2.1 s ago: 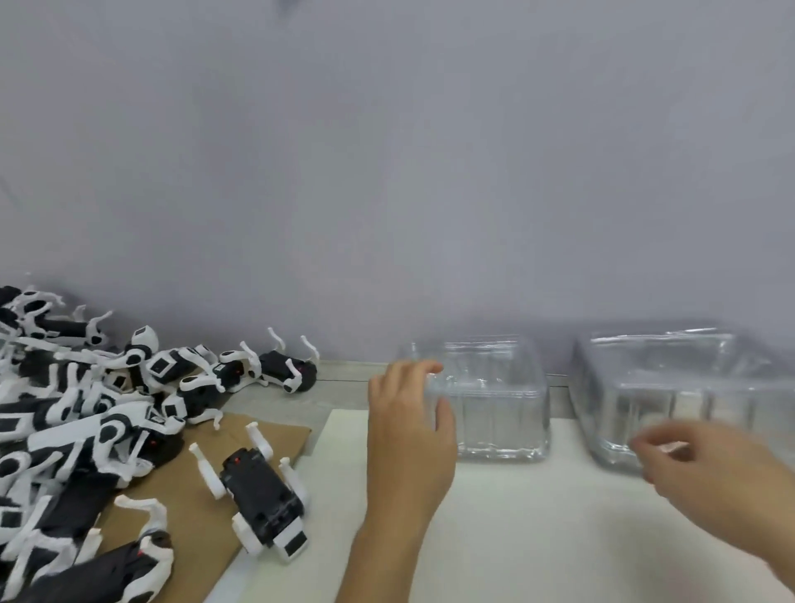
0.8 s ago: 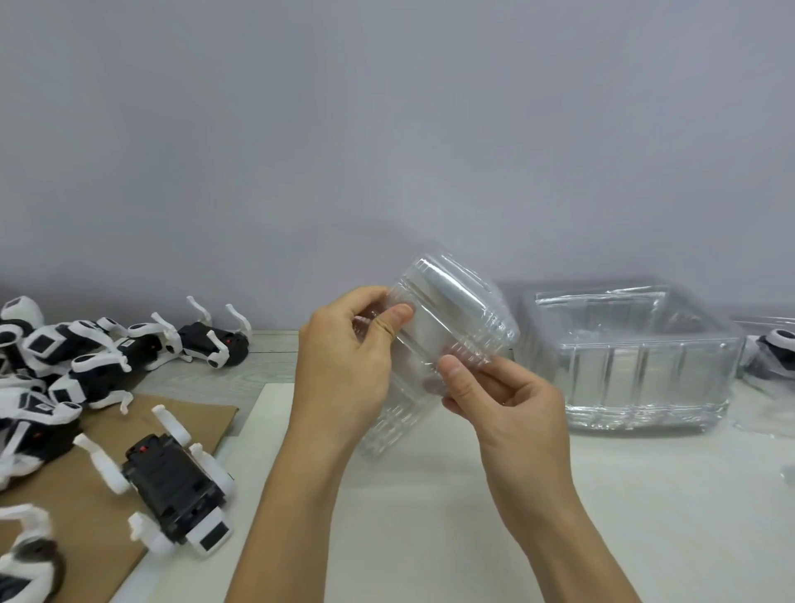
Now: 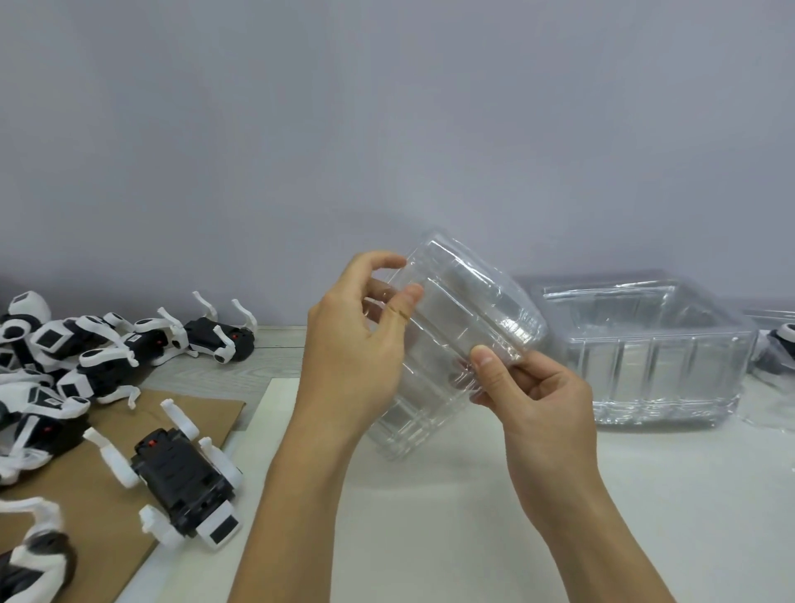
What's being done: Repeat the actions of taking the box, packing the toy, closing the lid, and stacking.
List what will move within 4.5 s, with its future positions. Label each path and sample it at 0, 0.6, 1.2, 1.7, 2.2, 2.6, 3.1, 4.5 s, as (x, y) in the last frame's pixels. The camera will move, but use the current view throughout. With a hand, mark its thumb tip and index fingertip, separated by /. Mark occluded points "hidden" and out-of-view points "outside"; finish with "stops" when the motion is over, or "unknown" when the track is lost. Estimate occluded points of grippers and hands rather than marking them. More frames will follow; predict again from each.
smaller stack of clear plastic trays: (447, 342) (445, 340) (439, 339) (455, 341) (444, 352) (446, 363) (441, 355) (441, 355)
clear plastic blister tray: hidden hidden hidden hidden (310, 237) (311, 246) (348, 253) (468, 489)
left hand: (420, 281)/(416, 264) (460, 377)/(423, 259) (441, 363)/(406, 256) (457, 358)/(425, 251) (362, 275)/(271, 206) (361, 279)/(277, 210) (397, 320)/(332, 206) (541, 473)/(503, 401)
right hand: (476, 347)/(467, 356) (470, 355)/(462, 364) (462, 358)/(457, 359) (478, 345)/(474, 348) (493, 362)/(487, 349) (430, 396)/(430, 457) (412, 420)/(404, 382) (486, 405)/(484, 354)

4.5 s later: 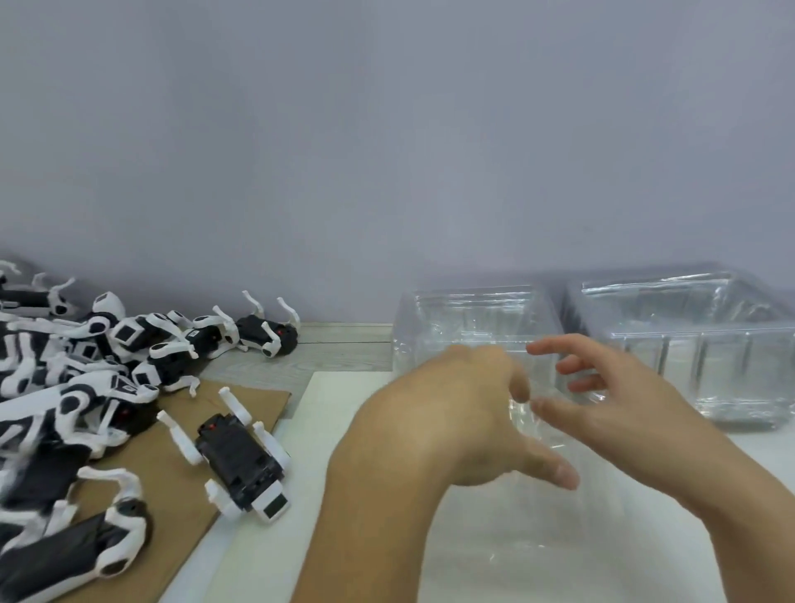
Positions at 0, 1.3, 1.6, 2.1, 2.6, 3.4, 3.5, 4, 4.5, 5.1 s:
clear plastic blister tray: (503, 479) (472, 508) (472, 508) (472, 508) (482, 515) (484, 502) (483, 504) (484, 499) stops
black and white robot dog toy: (237, 461) (263, 416) (361, 357) (491, 355) (473, 420) (474, 434) stops
left hand: (577, 465)/(538, 395) (244, 382)/(267, 370) (309, 316)/(324, 309) (419, 352)/(431, 349) (418, 422)/(435, 418) (439, 406)/(444, 395) (437, 411)/(442, 401) (438, 407)/(445, 403) (424, 403)/(431, 398) (438, 427)/(434, 395)
right hand: (521, 398)/(519, 349) (447, 376)/(424, 358) (420, 407)/(417, 314) (487, 357)/(491, 315) (462, 435)/(462, 413) (467, 460)/(456, 433) (470, 457)/(461, 438) (474, 454)/(465, 442) (473, 455)/(461, 442) (467, 456)/(460, 437)

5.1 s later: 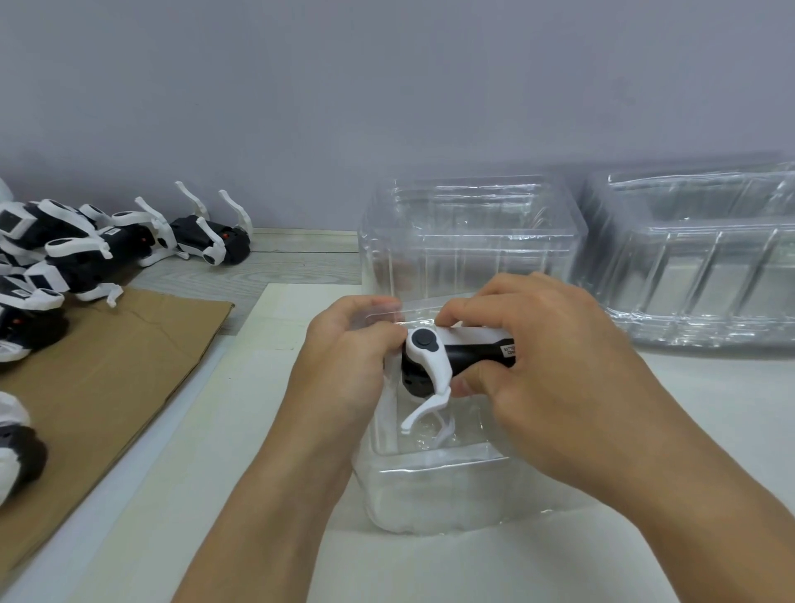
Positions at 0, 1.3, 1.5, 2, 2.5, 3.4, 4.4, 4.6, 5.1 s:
clear plastic blister tray: (472, 430) (480, 430) (481, 429) (491, 422) (492, 419) (491, 423) (513, 428) (513, 430) (502, 428)
black and white robot dog toy: (460, 356) (451, 369) (462, 372) (473, 369) (479, 368) (465, 372) (489, 372) (489, 375) (483, 373)
left hand: (413, 342)/(411, 305) (394, 364)/(407, 305) (390, 365)/(409, 307) (392, 358)/(411, 306) (393, 334)/(413, 298) (398, 313)/(420, 300) (559, 369)/(518, 350) (538, 383)/(516, 354) (504, 370)/(457, 338)
right hand: (449, 378)/(442, 355) (385, 389)/(408, 356) (419, 372)/(407, 365) (528, 341)/(515, 345) (504, 338)/(494, 322) (383, 397)/(383, 337) (518, 341)/(541, 350) (519, 342)/(539, 348) (483, 371)/(489, 348)

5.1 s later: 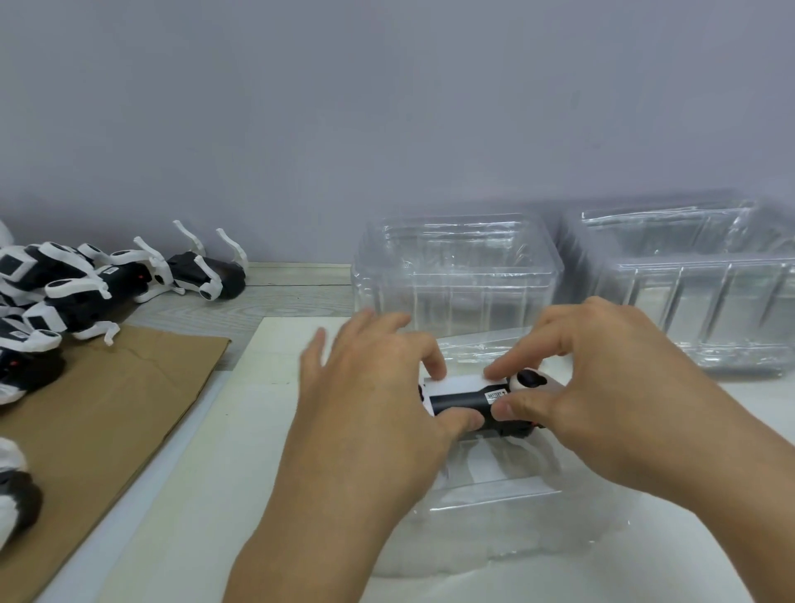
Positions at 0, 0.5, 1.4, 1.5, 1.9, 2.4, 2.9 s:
clear plastic blister tray: (491, 460) (473, 457) (486, 458) (490, 456) (496, 455) (509, 448) (537, 401)
black and white robot dog toy: (472, 405) (461, 405) (467, 405) (475, 407) (480, 408) (490, 408) (517, 371)
left hand: (492, 401)/(446, 372) (412, 361)/(422, 381) (383, 370)/(411, 361) (403, 361)/(417, 367) (442, 372)/(434, 362) (596, 572)/(539, 362) (568, 501)/(545, 334)
right hand: (472, 403)/(477, 381) (429, 412)/(405, 368) (459, 413)/(446, 384) (495, 397)/(500, 380) (508, 395)/(512, 384) (507, 386)/(509, 370) (567, 249)/(559, 252)

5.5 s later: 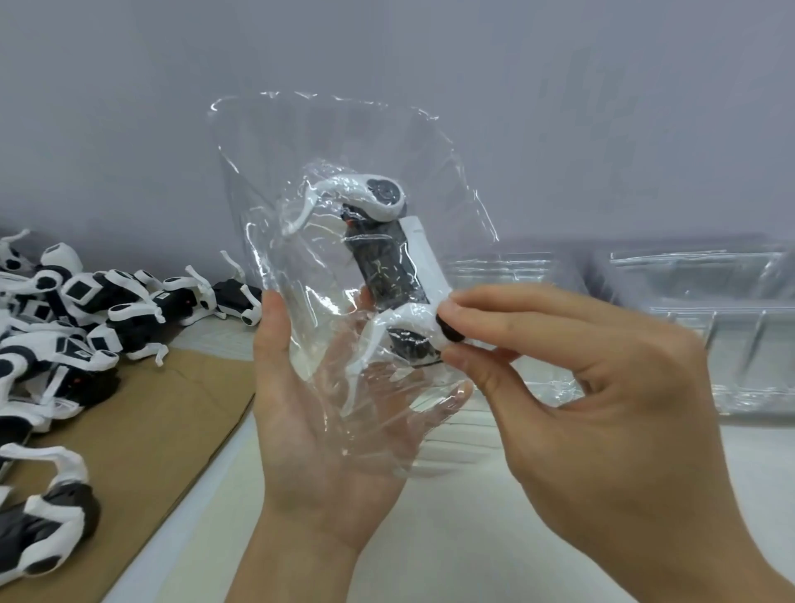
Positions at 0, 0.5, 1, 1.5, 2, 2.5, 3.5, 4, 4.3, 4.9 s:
smaller stack of clear plastic trays: (509, 317) (509, 317) (509, 317) (509, 317) (509, 317) (509, 317) (509, 317) (509, 317) (509, 317) (504, 345)
clear plastic blister tray: hidden hidden hidden (542, 313) hidden (653, 493) (691, 506) outside outside outside
black and white robot dog toy: hidden hidden (502, 313) (517, 322) (544, 330) (569, 442) (649, 450) hidden hidden hidden

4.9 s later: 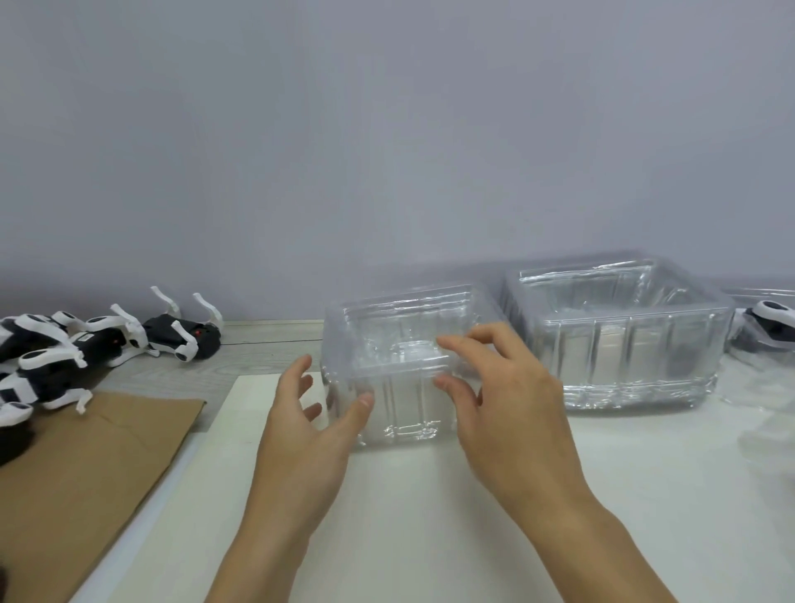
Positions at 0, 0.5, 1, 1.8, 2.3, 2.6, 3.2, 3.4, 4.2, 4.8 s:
clear plastic blister tray: hidden (410, 303) (379, 227) (326, 273) (358, 260) (485, 279) (496, 446) (464, 489) (462, 509) (462, 509)
black and white robot dog toy: outside outside outside outside outside outside outside outside outside (250, 271)
left hand: (364, 387)/(317, 346) (377, 374)/(329, 371) (357, 353)/(364, 339) (317, 336)/(319, 341) (315, 292)/(323, 316) (458, 450)/(410, 357) (380, 433)/(406, 397) (244, 453)/(250, 425) outside (268, 301)/(222, 171)
right hand: (436, 373)/(432, 343) (459, 326)/(463, 310) (436, 303)/(446, 277) (746, 518)/(751, 474) (447, 364)/(513, 248) (580, 311)/(613, 267) (594, 400)/(592, 405) (542, 425)/(535, 413) (515, 406)/(548, 391) (510, 339)/(472, 334)

